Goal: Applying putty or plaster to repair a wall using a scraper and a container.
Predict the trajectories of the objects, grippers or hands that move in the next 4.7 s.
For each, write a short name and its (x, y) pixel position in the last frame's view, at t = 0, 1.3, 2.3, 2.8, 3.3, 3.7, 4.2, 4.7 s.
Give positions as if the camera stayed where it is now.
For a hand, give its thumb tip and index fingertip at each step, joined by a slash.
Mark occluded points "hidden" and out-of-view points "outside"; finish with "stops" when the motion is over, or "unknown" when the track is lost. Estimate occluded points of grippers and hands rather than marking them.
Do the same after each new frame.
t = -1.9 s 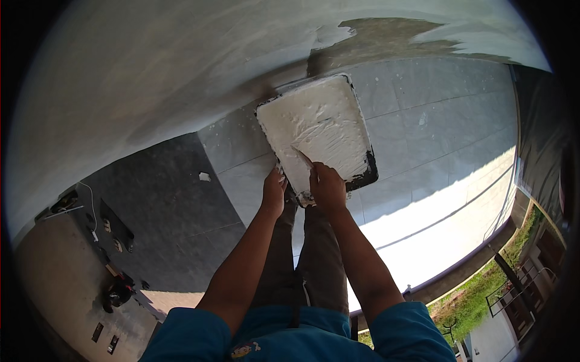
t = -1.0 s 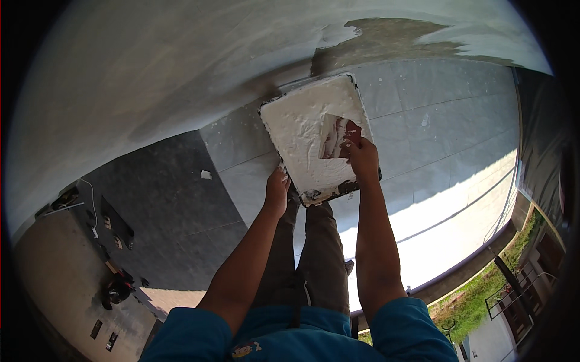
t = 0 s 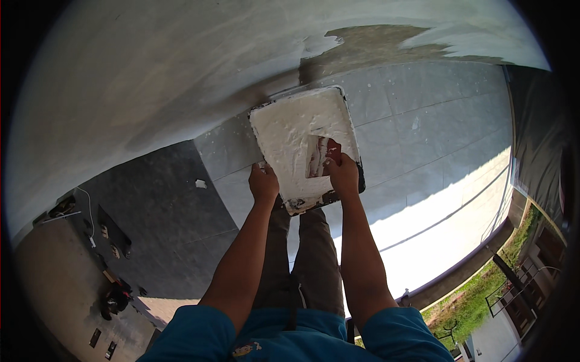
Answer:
red putty scraper: (323, 156) (322, 173) (308, 171) (304, 161) (324, 152) (321, 143) (307, 154) (324, 149)
right hand: (328, 160)/(333, 162) (324, 170)/(328, 174) (318, 166)/(319, 174) (307, 162)/(311, 167) (328, 156)/(333, 159) (323, 158)/(324, 149) (315, 156)/(319, 158) (329, 155)/(331, 154)

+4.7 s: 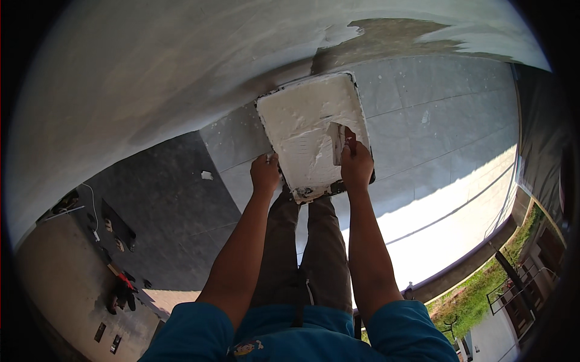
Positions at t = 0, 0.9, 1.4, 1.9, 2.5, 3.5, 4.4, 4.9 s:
red putty scraper: (341, 142) (306, 152) (336, 150) (317, 139) (344, 139) (316, 155) (336, 150) (336, 163)
left hand: (274, 155)/(273, 162) (279, 157)/(279, 163) (280, 157)/(282, 162) (280, 156)/(281, 163) (281, 156)/(281, 164) (280, 156)/(281, 163) (273, 156)/(278, 160) (257, 162)/(261, 168)
right hand: (345, 148)/(348, 146) (318, 172)/(312, 160) (343, 173)/(336, 159) (326, 144)/(332, 144) (348, 149)/(352, 151) (322, 165)/(324, 160) (342, 163)/(342, 156) (341, 169)/(342, 165)

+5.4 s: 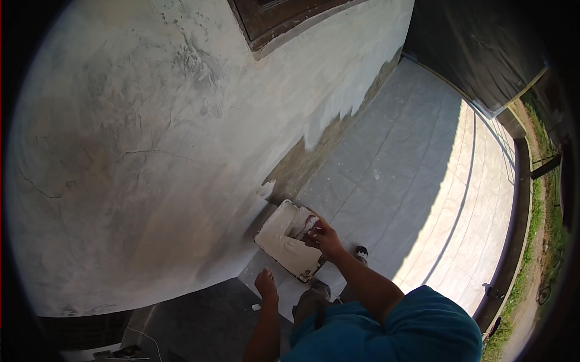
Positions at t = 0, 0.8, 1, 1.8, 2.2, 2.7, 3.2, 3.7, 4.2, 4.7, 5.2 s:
red putty scraper: (305, 228) (361, 138) (345, 131) (324, 129) (309, 118) (318, 122) (324, 135) (329, 137) (293, 139) (313, 120) (315, 112)
left hand: (263, 268)/(269, 269) (311, 173)/(309, 175) (308, 164)/(302, 166) (281, 144)/(279, 150) (283, 145)/(282, 151) (280, 151)/(278, 157) (277, 156)/(279, 163) (275, 161)/(274, 166) (276, 172)/(276, 177) stops
right hand: (311, 233)/(310, 226) (364, 137)/(360, 135) (348, 130)/(345, 129) (321, 133)/(320, 135) (316, 125)/(316, 129) (320, 126)/(319, 130) (319, 138)/(317, 143) (329, 140)/(327, 143) (292, 145)/(292, 144) (316, 124)/(314, 130) (317, 121)/(315, 120)

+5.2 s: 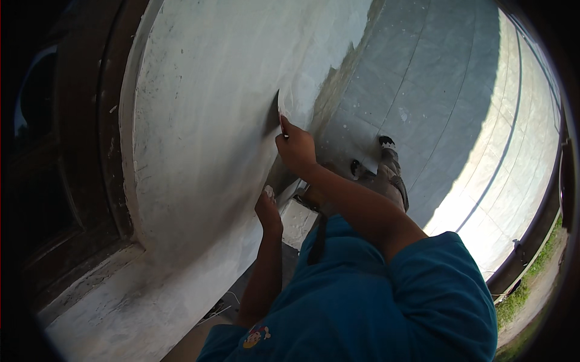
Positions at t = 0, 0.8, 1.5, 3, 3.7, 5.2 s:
red putty scraper: (281, 115) (271, 167) (318, 69) (289, 146) (338, 84) (297, 136)
left hand: (263, 192)/(266, 187) (267, 195)/(267, 191) (274, 207)/(275, 207) (277, 198)/(279, 194) (275, 205)/(279, 201) (268, 191)/(259, 181)
right hand: (287, 134)/(286, 125) (285, 171)/(279, 163) (330, 75)/(330, 71) (301, 142)/(298, 137) (341, 91)/(344, 91) (299, 149)/(296, 141)

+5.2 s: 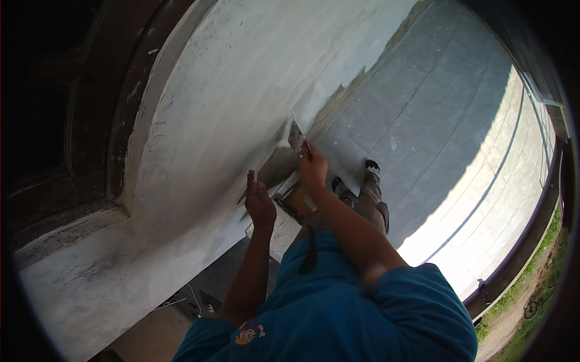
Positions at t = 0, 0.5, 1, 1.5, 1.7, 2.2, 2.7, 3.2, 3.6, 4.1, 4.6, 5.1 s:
red putty scraper: (298, 140) (311, 146) (314, 131) (315, 134) (299, 126) (300, 114) (292, 120) (341, 168) (326, 183) (306, 246) (306, 246) (293, 245)
left hand: (258, 185)/(251, 174) (256, 194)/(248, 182) (256, 195)/(249, 184) (257, 195)/(251, 183) (256, 197)/(251, 187) (260, 196)/(254, 185) (261, 195)/(255, 184) (264, 192)/(264, 184) (279, 231)/(285, 221) (274, 280)/(279, 269) (280, 274)/(284, 269) (277, 259)/(290, 256)
right hand: (297, 153)/(295, 145) (312, 148)/(308, 144) (318, 129)/(314, 131) (317, 133)/(315, 132) (303, 130)/(300, 129) (305, 120)/(302, 120) (297, 122)/(293, 124) (354, 169)/(350, 162) (340, 184)/(335, 178) (313, 244)/(310, 240) (308, 245)/(310, 241) (294, 243)/(297, 240)

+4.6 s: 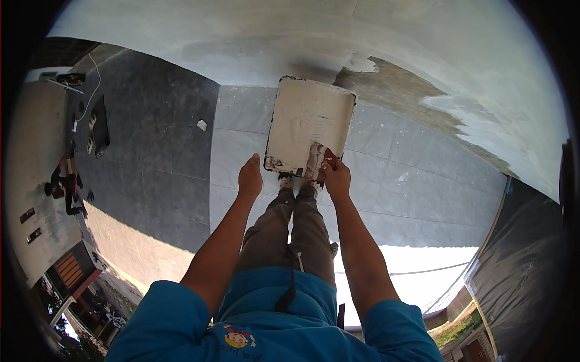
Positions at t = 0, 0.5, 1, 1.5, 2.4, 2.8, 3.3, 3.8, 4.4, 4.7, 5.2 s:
red putty scraper: (318, 162) (290, 144) (284, 146) (312, 151) (336, 153) (426, 186) (503, 200) (492, 188) (481, 120) (487, 130) (492, 119)
left hand: (255, 157)/(257, 156) (258, 138)/(265, 150) (248, 136)/(259, 145) (241, 147)/(253, 152) (217, 160)/(236, 155) (270, 123)/(288, 120) (471, 134)/(457, 124) (534, 139)/(520, 114) (550, 133)/(547, 112) (534, 126)/(531, 108) (530, 123)/(524, 104)
right hand: (325, 163)/(326, 162) (297, 145)/(299, 146) (290, 146)/(289, 145) (318, 155)/(317, 152) (343, 165)/(343, 157) (428, 203)/(429, 197) (500, 213)/(502, 209) (491, 199)/(491, 195) (482, 124)/(480, 122) (488, 134)/(486, 130) (493, 129)/(490, 124)

